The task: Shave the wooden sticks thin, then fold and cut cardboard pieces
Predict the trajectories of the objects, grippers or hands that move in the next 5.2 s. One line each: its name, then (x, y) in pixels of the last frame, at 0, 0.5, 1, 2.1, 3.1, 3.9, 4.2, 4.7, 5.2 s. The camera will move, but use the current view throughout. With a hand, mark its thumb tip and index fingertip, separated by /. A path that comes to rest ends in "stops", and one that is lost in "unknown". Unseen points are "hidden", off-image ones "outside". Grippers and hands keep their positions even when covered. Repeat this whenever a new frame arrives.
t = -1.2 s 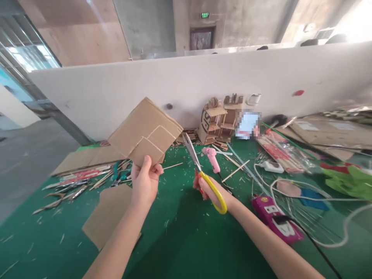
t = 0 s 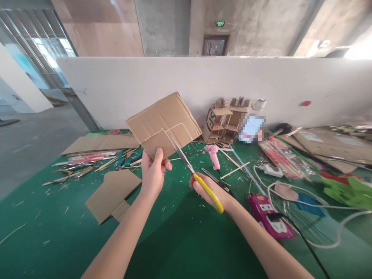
marked brown cardboard sheet: (164, 126) (164, 127) (170, 125) (169, 126) (170, 126) (173, 126) (173, 127) (179, 131) (183, 130)
left hand: (163, 148)/(159, 148) (165, 147)/(160, 148) (170, 147)/(165, 149) (168, 150)/(164, 152) (169, 151)/(166, 152) (172, 150)/(169, 151) (173, 151)/(168, 151) (177, 155)/(173, 154) (179, 156)/(175, 156)
right hand: (193, 183)/(193, 188) (194, 183)/(193, 188) (194, 187)/(189, 182) (194, 190)/(187, 179) (191, 184)/(189, 185) (190, 181)/(194, 186) stops

